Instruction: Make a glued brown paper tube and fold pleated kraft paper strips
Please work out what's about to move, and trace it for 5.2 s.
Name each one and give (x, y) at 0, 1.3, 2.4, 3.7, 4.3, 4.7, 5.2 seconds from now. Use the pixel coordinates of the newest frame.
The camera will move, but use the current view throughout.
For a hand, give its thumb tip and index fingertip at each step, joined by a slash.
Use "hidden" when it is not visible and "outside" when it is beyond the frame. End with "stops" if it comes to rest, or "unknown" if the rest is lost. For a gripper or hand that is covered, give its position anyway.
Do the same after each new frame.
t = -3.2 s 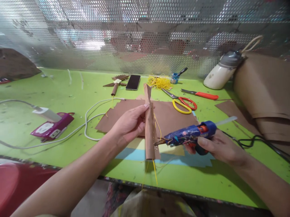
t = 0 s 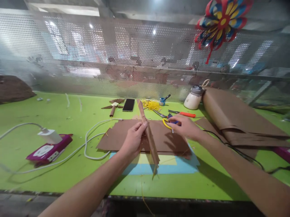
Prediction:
brown paper tube with yellow string: (148, 131) (146, 128) (152, 142) (153, 138) stops
left hand: (149, 123)/(149, 127) (150, 126)/(150, 127) (152, 141)/(152, 144) (149, 135)/(150, 137) stops
right hand: (168, 125)/(168, 123) (162, 136)/(161, 137) (158, 143)/(160, 145) (167, 143)/(165, 145) (172, 143)/(168, 145) (170, 144)/(170, 147) (174, 146)/(169, 147)

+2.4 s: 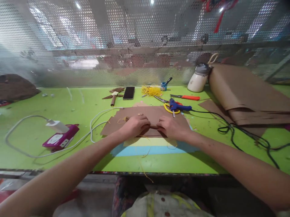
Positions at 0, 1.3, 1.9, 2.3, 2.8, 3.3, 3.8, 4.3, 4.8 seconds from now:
left hand: (151, 126)/(151, 129) (148, 121)/(150, 123) (148, 121)/(150, 122) (147, 121)/(151, 122) (147, 121)/(151, 122) (147, 121)/(150, 122) (147, 122)/(147, 125) (145, 124)/(148, 124) (146, 123)/(145, 127)
right hand: (158, 128)/(160, 129) (167, 127)/(165, 129) (172, 127)/(167, 129) (169, 127)/(169, 131) (174, 129)/(169, 131) (176, 130)/(170, 131) (176, 130)/(170, 132) (174, 132)/(169, 130) (173, 131)/(168, 129)

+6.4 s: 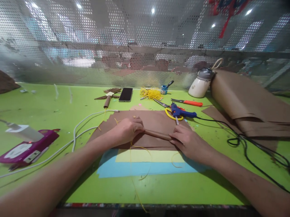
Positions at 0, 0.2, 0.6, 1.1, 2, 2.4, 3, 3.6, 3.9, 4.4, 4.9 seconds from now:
brown paper tube with yellow string: (151, 133) (151, 133) (152, 133) (151, 134) (151, 134) (152, 133) (145, 126) (156, 116) (159, 116) (158, 120) (159, 121)
left hand: (143, 129)/(143, 135) (143, 130)/(142, 135) (143, 129)/(142, 135) (144, 130)/(144, 135) (143, 130)/(143, 135) (143, 130)/(142, 135) (141, 116)/(144, 116) (156, 110)/(162, 110) (161, 113)/(163, 113) (162, 110)/(157, 114) (163, 118)/(162, 117)
right hand: (171, 139)/(169, 139) (172, 139)/(171, 140) (172, 140)/(171, 141) (171, 139)/(171, 141) (171, 139)/(171, 141) (171, 139)/(172, 142) (166, 133)/(166, 135) (171, 132)/(164, 131) (172, 137)/(162, 136) (160, 153)/(154, 150) (159, 152)/(155, 153)

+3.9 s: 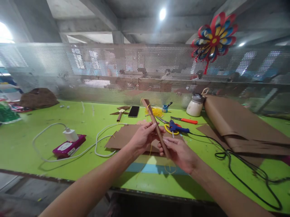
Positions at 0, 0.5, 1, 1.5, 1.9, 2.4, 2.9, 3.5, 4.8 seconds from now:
blue hot glue gun: (176, 128) (176, 128) (176, 128) (175, 127) (176, 127) (179, 132) (179, 136) (179, 138) (179, 143)
left hand: (157, 125)/(159, 125) (158, 124)/(156, 126) (159, 129)/(159, 128) (154, 128)/(154, 129) (153, 128)/(154, 128) (154, 129)/(154, 129) (155, 130)/(156, 130) stops
right hand: (163, 140)/(158, 140) (155, 150)/(153, 151) (155, 149)/(153, 153) (181, 131)/(177, 127) (180, 130)/(178, 127) (180, 139)/(181, 146) (178, 144)/(175, 142) (179, 143)/(177, 145) (180, 148)/(178, 149)

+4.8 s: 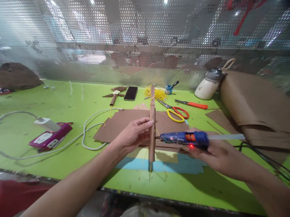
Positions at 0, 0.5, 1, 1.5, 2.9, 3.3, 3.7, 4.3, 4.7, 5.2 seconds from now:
brown paper tube with yellow string: (152, 123) (152, 123) (154, 124) (152, 123) (152, 121) (150, 120) (141, 108) (139, 110) (142, 111) (142, 110)
blue hot glue gun: (186, 139) (187, 143) (187, 135) (187, 144) (185, 121) stops
left hand: (155, 123)/(155, 124) (155, 123)/(156, 123) (157, 124)/(157, 124) (155, 123)/(155, 123) (154, 123)/(154, 123) (151, 121)/(152, 121) (148, 119)/(149, 115) (152, 126)/(152, 121) (152, 125)/(154, 121) (151, 124)/(152, 119)
right hand: (187, 148)/(183, 146) (189, 153)/(184, 153) (188, 145)/(184, 146) (189, 155)/(183, 154) (185, 126)/(183, 121) (178, 130)/(175, 126) (160, 145)/(159, 139) (165, 146)/(162, 136) (166, 145)/(162, 138) (167, 145)/(163, 140)

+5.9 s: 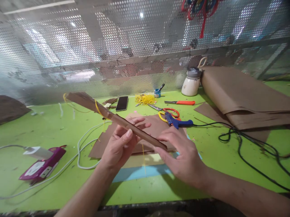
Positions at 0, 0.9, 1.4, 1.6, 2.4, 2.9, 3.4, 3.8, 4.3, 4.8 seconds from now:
brown paper tube with yellow string: (120, 121) (132, 125) (134, 129) (134, 129) (135, 131) (136, 127) (135, 128) (136, 127) (137, 128) (135, 127)
left hand: (134, 131)/(136, 124) (142, 134)/(144, 127) (143, 134)/(145, 127) (139, 131)/(142, 127) (132, 126)/(135, 127) (137, 126)/(140, 128) (136, 125)/(139, 125) (139, 127)/(143, 127) (141, 128)/(143, 129) (137, 125)/(140, 126)
right hand: (159, 147)/(158, 143) (156, 148)/(151, 136) (158, 142)/(152, 139) (157, 143)/(153, 137) (154, 148)/(153, 154) (156, 143)/(152, 139) (154, 149)/(149, 143) (153, 150)/(146, 139) (153, 150)/(148, 142) (152, 150)/(157, 151)

